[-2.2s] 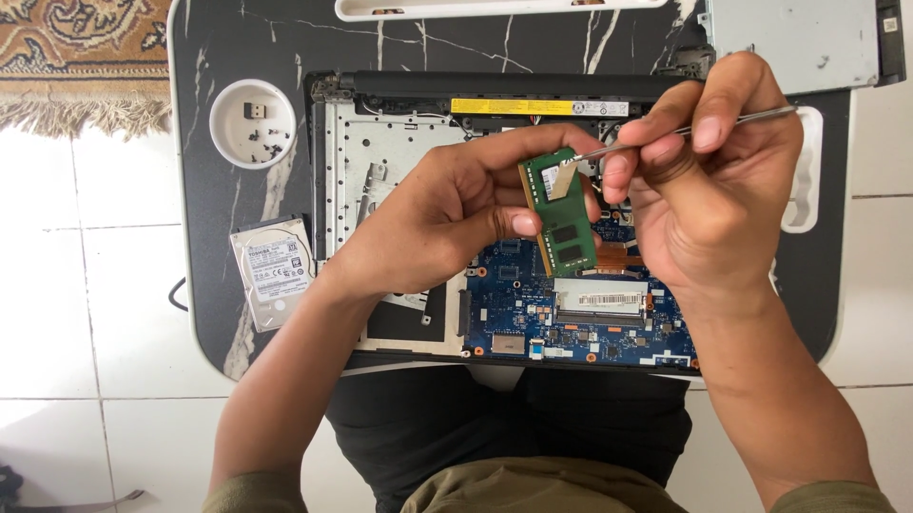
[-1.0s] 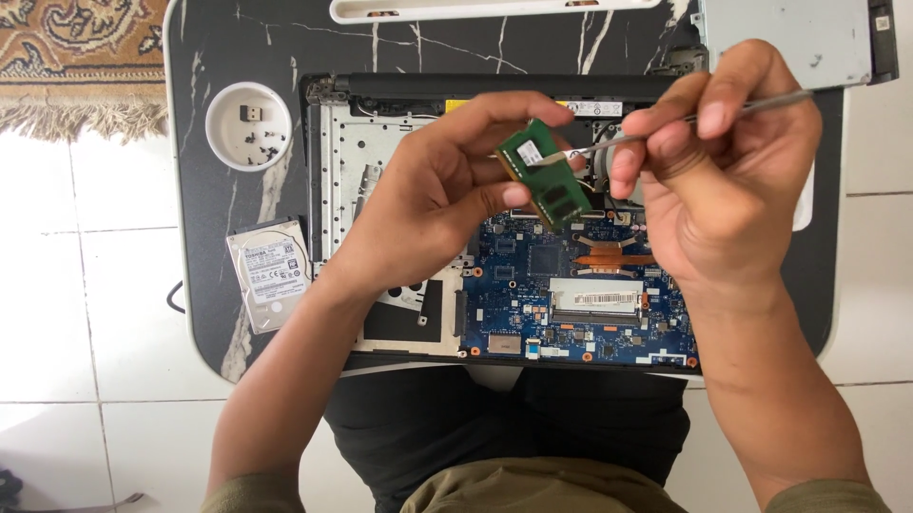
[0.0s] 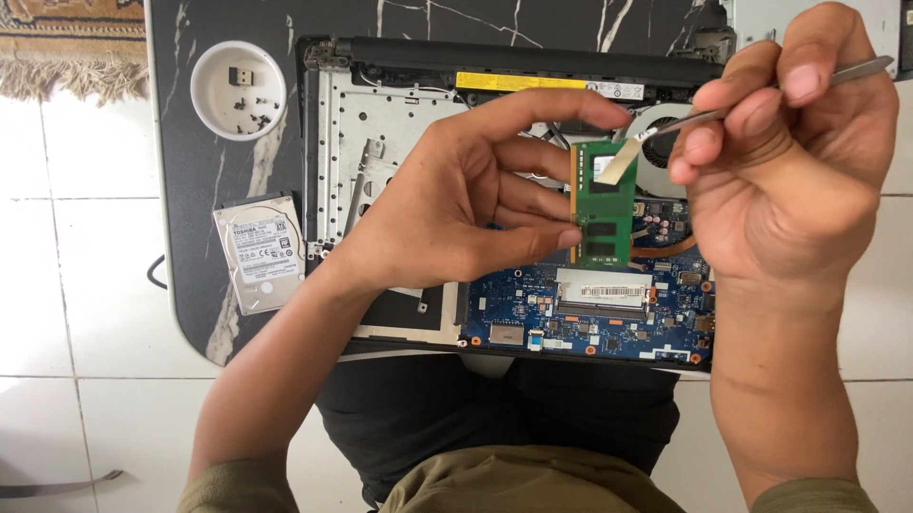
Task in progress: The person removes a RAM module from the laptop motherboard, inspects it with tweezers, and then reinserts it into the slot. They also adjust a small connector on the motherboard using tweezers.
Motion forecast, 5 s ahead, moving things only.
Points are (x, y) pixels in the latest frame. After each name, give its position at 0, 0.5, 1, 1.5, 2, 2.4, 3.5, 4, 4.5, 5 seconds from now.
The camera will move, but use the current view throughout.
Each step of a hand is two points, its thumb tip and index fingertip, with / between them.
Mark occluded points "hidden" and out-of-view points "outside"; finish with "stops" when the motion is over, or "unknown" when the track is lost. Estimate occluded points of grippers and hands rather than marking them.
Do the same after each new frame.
green RAM module: (603, 204) (588, 194) (610, 194) (552, 206) (563, 182) (589, 188) (601, 224) (603, 251) (602, 261) (596, 256)
metal tweezers: (762, 98) (806, 74) (833, 227) (700, 152) (678, 161) (664, 175) (675, 199) (678, 225) (681, 231) (730, 221)
left hand: (577, 242)/(620, 125) (566, 231)/(591, 121) (580, 247)/(601, 107) (523, 226)/(578, 131) (541, 211)/(558, 124) (568, 283)/(589, 119) (596, 288)/(598, 162) (588, 323)/(605, 189) (582, 337)/(606, 207) (584, 334)/(594, 196)
right hand: (736, 95)/(790, 98) (776, 87)/(814, 80) (906, 199)/(878, 174) (651, 170)/(658, 155) (620, 176)/(620, 138) (612, 185)/(624, 186) (628, 227)/(636, 221) (631, 251)/(650, 264) (633, 262)/(652, 268) (689, 258)/(676, 254)

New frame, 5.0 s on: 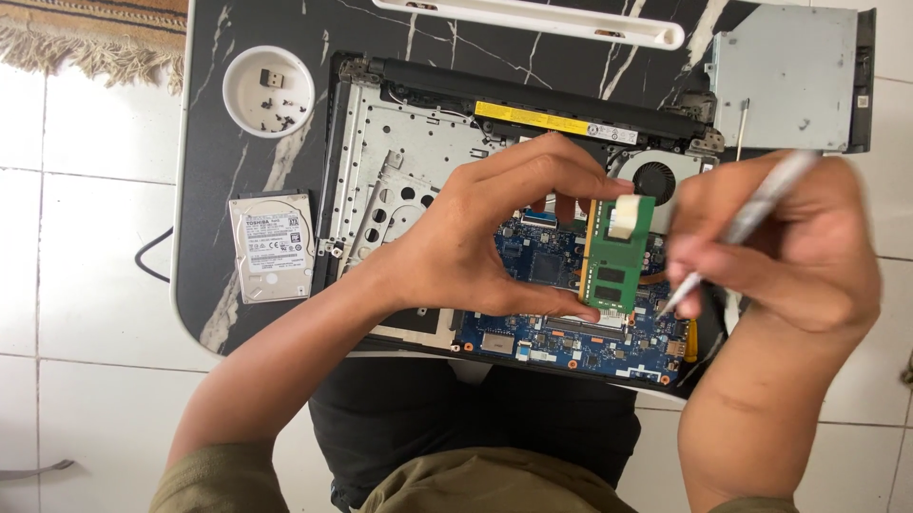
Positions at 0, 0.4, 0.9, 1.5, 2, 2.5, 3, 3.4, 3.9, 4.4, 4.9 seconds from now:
green RAM module: (616, 254) (615, 248) (606, 235) stops
metal tweezers: (738, 232) (786, 246) (772, 256) (760, 261) (752, 260) (750, 260) (752, 255) (753, 248) (745, 251) stops
left hand: (598, 327)/(620, 197) (596, 325)/(619, 186) (583, 312)/(610, 181) (582, 315)/(607, 189) (582, 313)/(606, 188) stops
right hand: (698, 264)/(686, 260) (710, 283)/(731, 263) (695, 280)/(714, 266) (672, 273)/(686, 276) (662, 272)/(683, 275) (666, 284)/(688, 271) (683, 290)/(680, 263) (678, 271)/(680, 263) (658, 272)/(669, 262) (656, 264)/(670, 261) (661, 263)/(673, 259)

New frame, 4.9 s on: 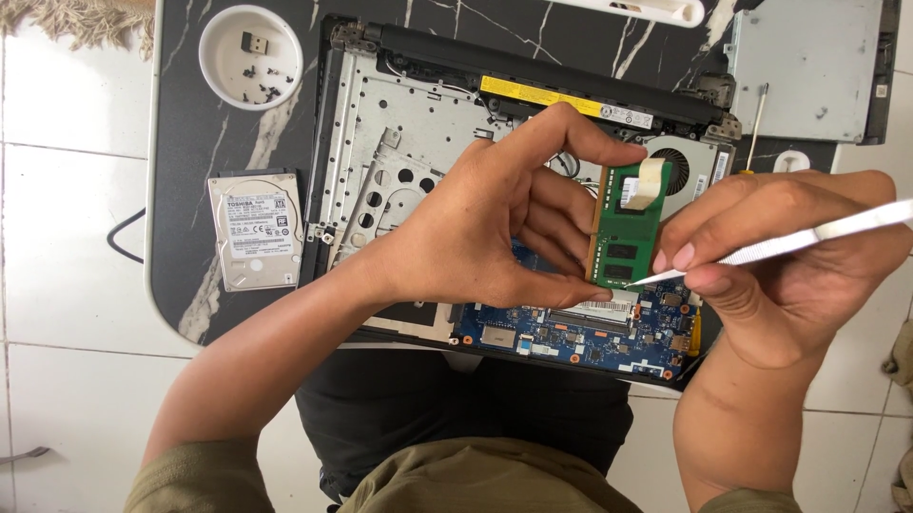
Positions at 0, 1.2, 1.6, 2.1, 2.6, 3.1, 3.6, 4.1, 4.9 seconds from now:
metal tweezers: (778, 247) (777, 246) (777, 249) (779, 247) (786, 262) (783, 258) (786, 251) (797, 231) (784, 234)
right hand: (686, 260)/(695, 256) (706, 261)/(709, 264) (703, 259)/(705, 264) (713, 254)/(714, 260) (726, 267)/(719, 270) (707, 264)/(706, 268) (715, 260)/(721, 261) (735, 234)/(728, 231) (718, 241)/(713, 241)

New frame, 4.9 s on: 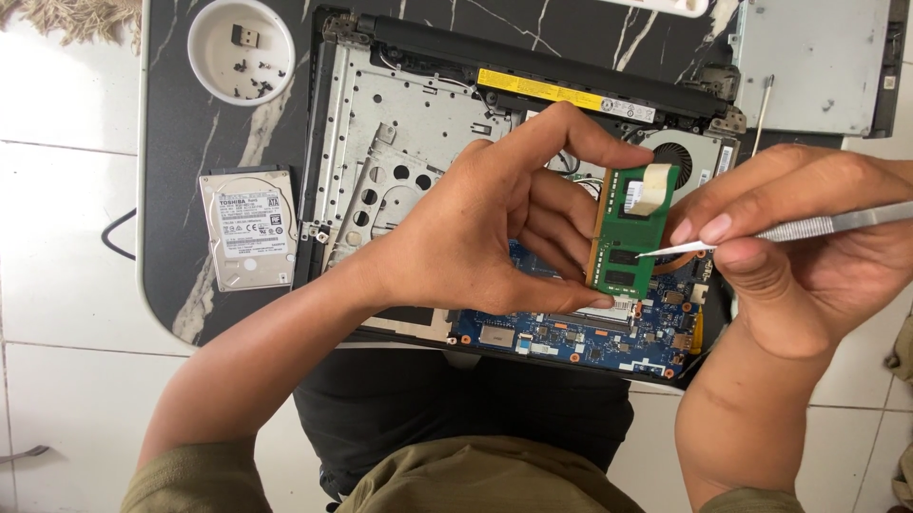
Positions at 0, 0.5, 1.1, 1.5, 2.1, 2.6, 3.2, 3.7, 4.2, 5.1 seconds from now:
metal tweezers: (790, 231) (785, 253) (789, 262) (789, 263) (789, 258) (787, 257) (787, 259) (792, 261) (794, 260) (771, 257)
right hand: (722, 239)/(717, 239) (713, 263)/(714, 255) (719, 272)/(714, 266) (717, 271)/(714, 267) (706, 266)/(710, 263) (706, 265)/(706, 262) (702, 262)/(702, 263) (727, 269)/(721, 265) (722, 267)/(718, 263) (687, 268)/(697, 252)

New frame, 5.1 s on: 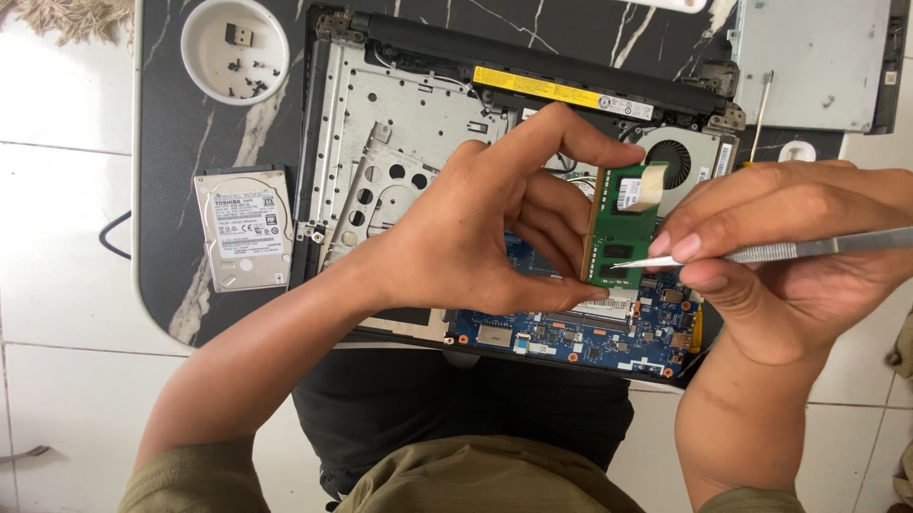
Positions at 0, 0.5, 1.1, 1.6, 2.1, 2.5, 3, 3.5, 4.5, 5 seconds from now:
metal tweezers: (766, 252) (760, 257) (805, 231) (798, 232) (796, 233) (794, 233) (795, 235) (793, 234) (785, 235) (781, 249)
right hand: (682, 263)/(692, 247) (661, 263)/(677, 246) (744, 231)/(746, 219) (739, 231)/(738, 220) (731, 230)/(736, 224) (735, 229)/(736, 227) (736, 236)/(735, 228) (734, 235)/(730, 227) (695, 233)/(697, 227) (694, 257)/(693, 245)

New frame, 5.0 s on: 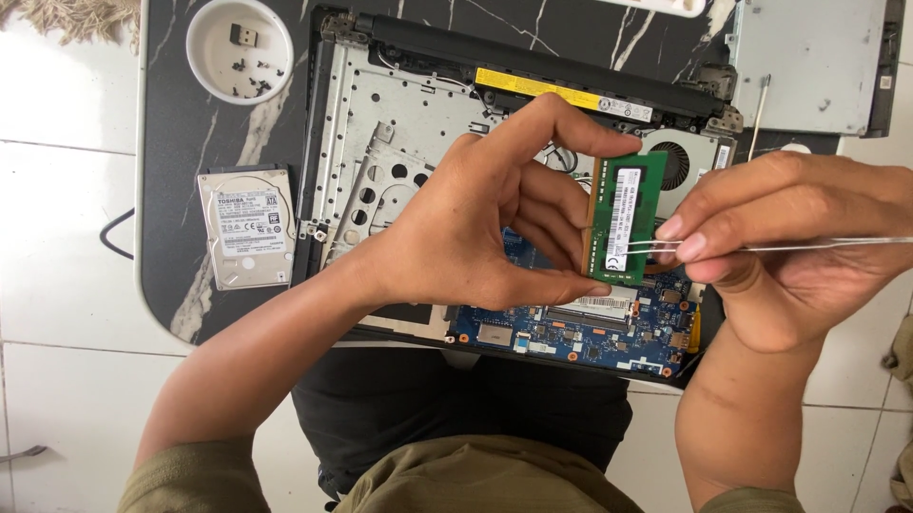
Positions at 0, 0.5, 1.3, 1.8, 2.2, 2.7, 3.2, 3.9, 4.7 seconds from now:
green RAM module: (623, 218) (615, 200) (607, 183) (602, 166) (602, 171) (602, 180) (613, 282) (599, 294) (611, 306)
metal tweezers: (776, 245) (760, 226) (746, 224) (705, 171) (734, 156) (746, 164) (696, 235) (678, 261) (732, 272)
left hand: (601, 307)/(625, 158) (600, 292)/(611, 143) (599, 276)/(603, 127) (594, 245)/(598, 117) (597, 251)/(599, 125) (599, 276)/(599, 134) (552, 271)/(588, 212) (543, 294)/(574, 239) (588, 305)/(585, 282)
right hand: (691, 253)/(690, 242) (672, 236)/(670, 225) (664, 214)/(671, 234) (613, 202)/(699, 215) (585, 211)/(702, 204) (609, 196)/(711, 208) (646, 274)/(705, 277) (613, 282)/(689, 293) (644, 285)/(709, 311)

